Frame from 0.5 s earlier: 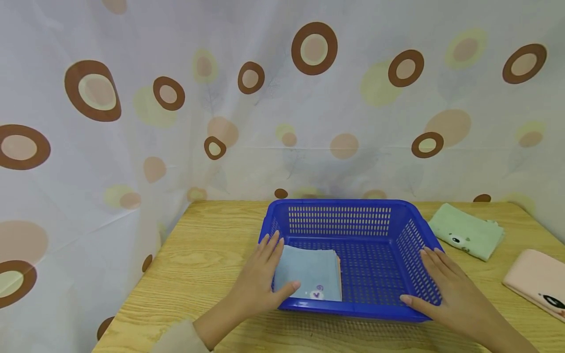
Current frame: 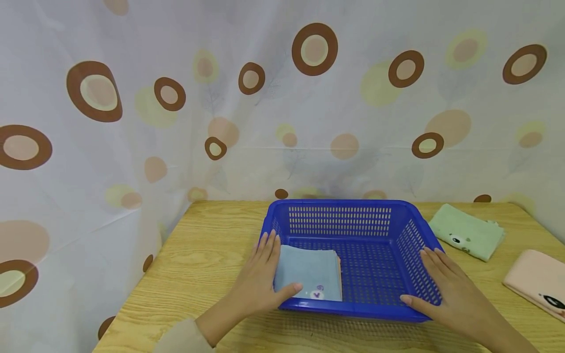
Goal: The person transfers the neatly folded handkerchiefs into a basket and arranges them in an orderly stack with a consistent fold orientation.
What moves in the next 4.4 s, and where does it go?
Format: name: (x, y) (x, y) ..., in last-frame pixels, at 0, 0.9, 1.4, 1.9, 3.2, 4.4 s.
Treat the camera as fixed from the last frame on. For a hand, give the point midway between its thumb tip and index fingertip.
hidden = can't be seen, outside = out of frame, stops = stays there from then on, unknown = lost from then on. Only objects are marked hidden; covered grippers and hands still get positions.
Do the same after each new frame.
right hand: (415, 270) (416, 269) (416, 268) (415, 267) (415, 267) (443, 250)

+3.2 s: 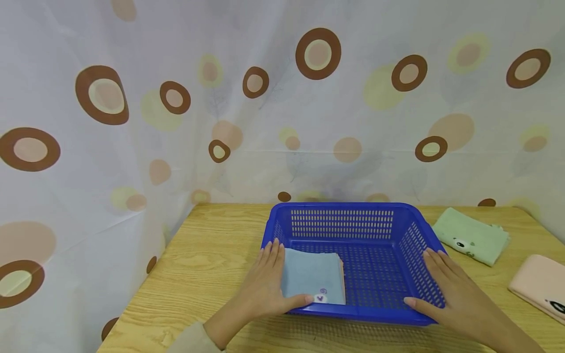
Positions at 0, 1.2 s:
right hand: (418, 270) (446, 253)

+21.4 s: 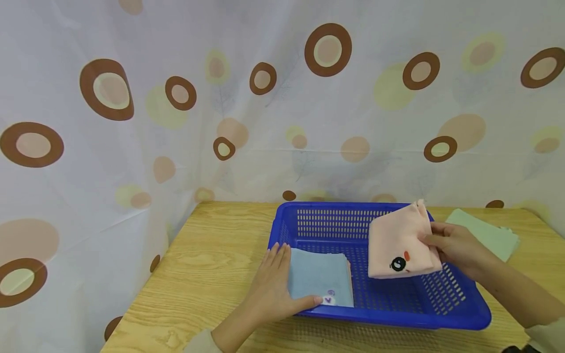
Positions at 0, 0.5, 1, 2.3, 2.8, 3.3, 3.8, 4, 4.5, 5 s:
folded pink handkerchief: (402, 244) (396, 247) (388, 252) (386, 261) (385, 263) stops
right hand: (420, 229) (411, 232) (404, 235) (403, 243) unknown

